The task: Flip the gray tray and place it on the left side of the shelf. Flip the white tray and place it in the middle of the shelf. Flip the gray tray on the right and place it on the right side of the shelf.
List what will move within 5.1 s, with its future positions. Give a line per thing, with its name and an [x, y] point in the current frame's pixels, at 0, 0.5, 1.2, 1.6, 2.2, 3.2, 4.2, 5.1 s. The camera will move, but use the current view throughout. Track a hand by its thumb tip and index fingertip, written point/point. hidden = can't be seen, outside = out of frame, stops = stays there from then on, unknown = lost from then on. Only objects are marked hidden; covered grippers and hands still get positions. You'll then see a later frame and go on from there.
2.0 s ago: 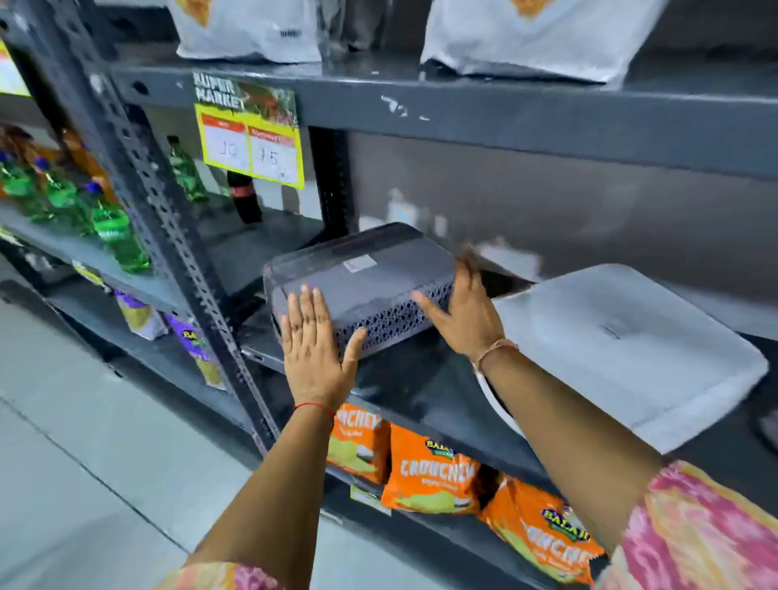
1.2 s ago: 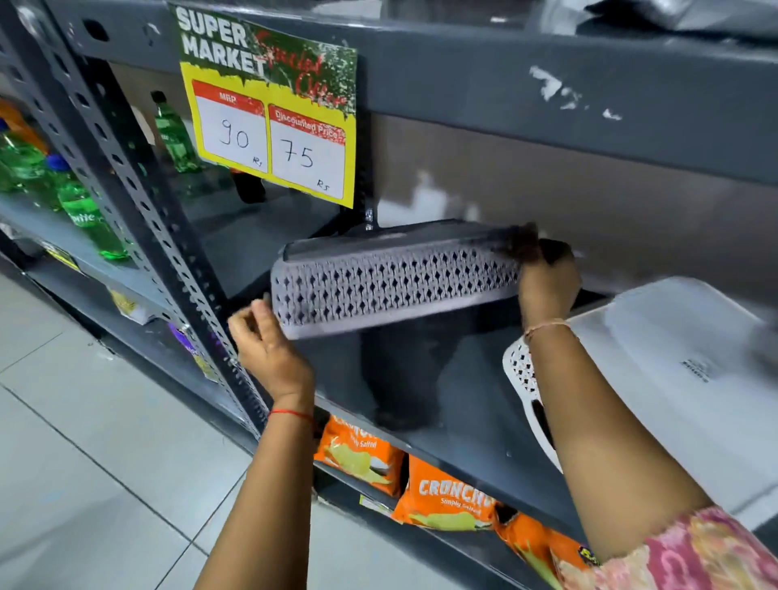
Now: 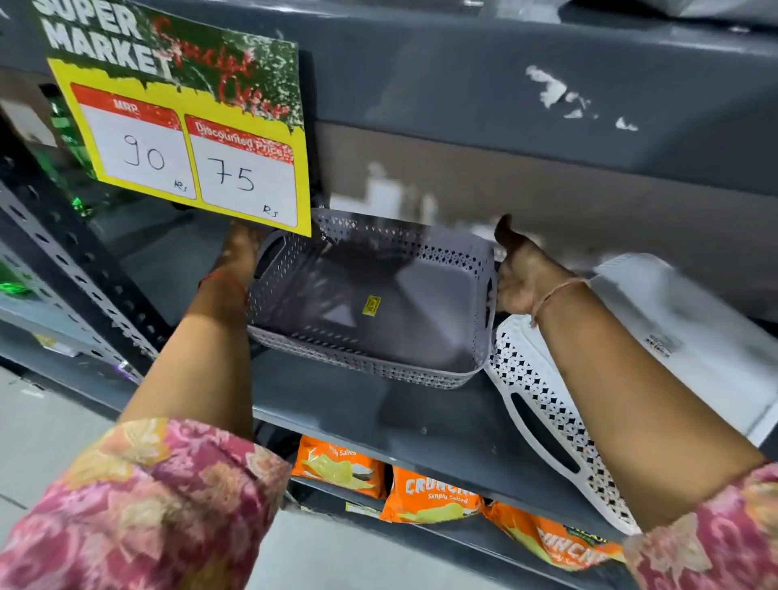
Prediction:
white perforated plastic tray: [650, 377] [650, 377] [674, 383] [754, 324] [680, 344] [634, 361] stops
left hand: [242, 199]/[280, 219] [385, 254]/[358, 235] [657, 458]/[586, 414] [547, 310]/[607, 319] [524, 237]/[570, 264] outside outside outside
right hand: [492, 221]/[466, 261] [568, 268]/[566, 260] outside unknown

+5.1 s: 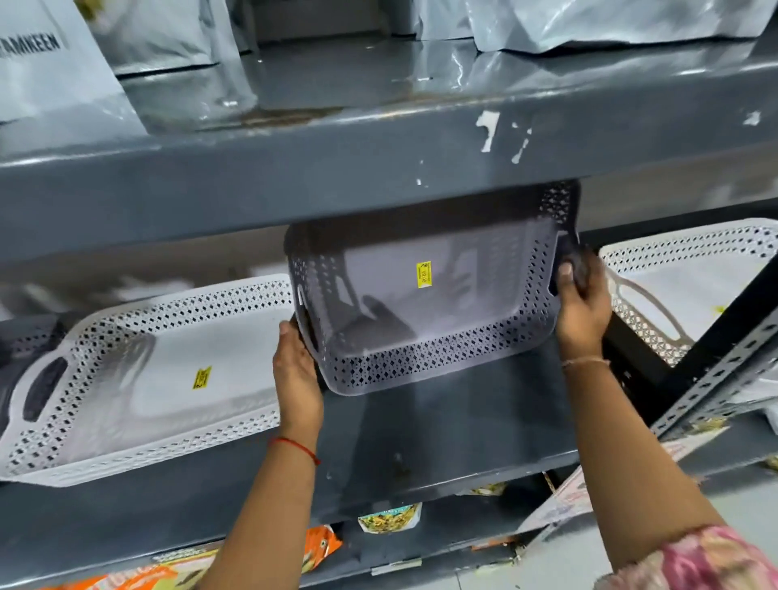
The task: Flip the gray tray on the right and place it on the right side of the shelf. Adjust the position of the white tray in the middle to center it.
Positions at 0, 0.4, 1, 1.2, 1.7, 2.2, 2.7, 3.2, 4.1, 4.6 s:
gray perforated plastic tray: [24, 353] [24, 353] [24, 353] [24, 353] [24, 353] [24, 353] outside outside outside outside
white perforated plastic tray: [164, 380] [164, 380] [164, 380] [164, 380] [164, 380] [178, 374] [163, 378] [173, 361] [155, 420] [149, 427]
gray perforated plastic tray: [432, 286] [441, 305] [441, 330] [446, 329] [446, 329] [446, 329] [431, 334] [428, 323] [441, 379] [434, 393]
left hand: [290, 321]/[322, 304] [291, 279]/[336, 277] [333, 290]/[333, 290] [322, 319]/[299, 291] [139, 360]/[114, 335] [34, 404]/[26, 400] [25, 446]/[18, 439] [38, 415]/[43, 405] outside outside
right hand: [560, 268]/[577, 252] [542, 248]/[544, 251] [496, 271]/[536, 248] [418, 290]/[455, 248] [265, 340]/[307, 296] [298, 342]/[313, 315] [293, 379]/[315, 354] [297, 365]/[304, 346] [296, 417]/[320, 407] [296, 426]/[320, 416]

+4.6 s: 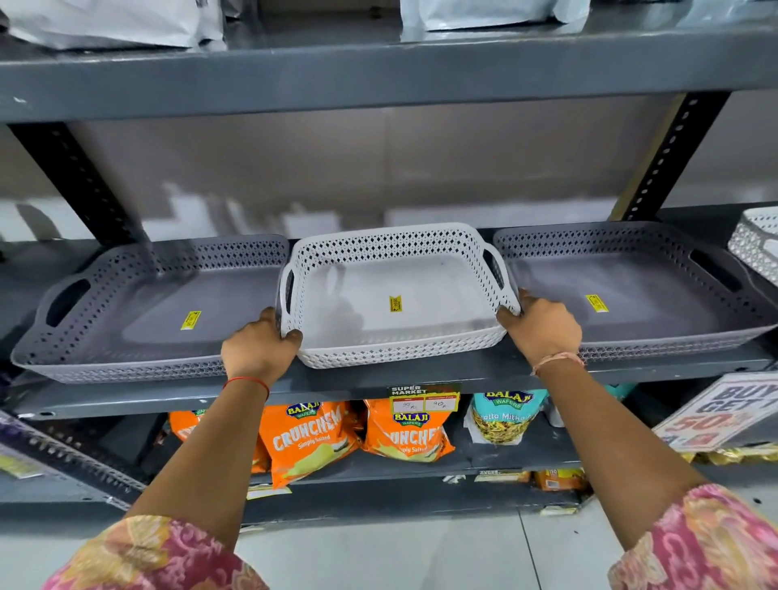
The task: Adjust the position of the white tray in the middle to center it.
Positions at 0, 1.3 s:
right hand: [505, 308]/[515, 307] [503, 333]/[521, 292]

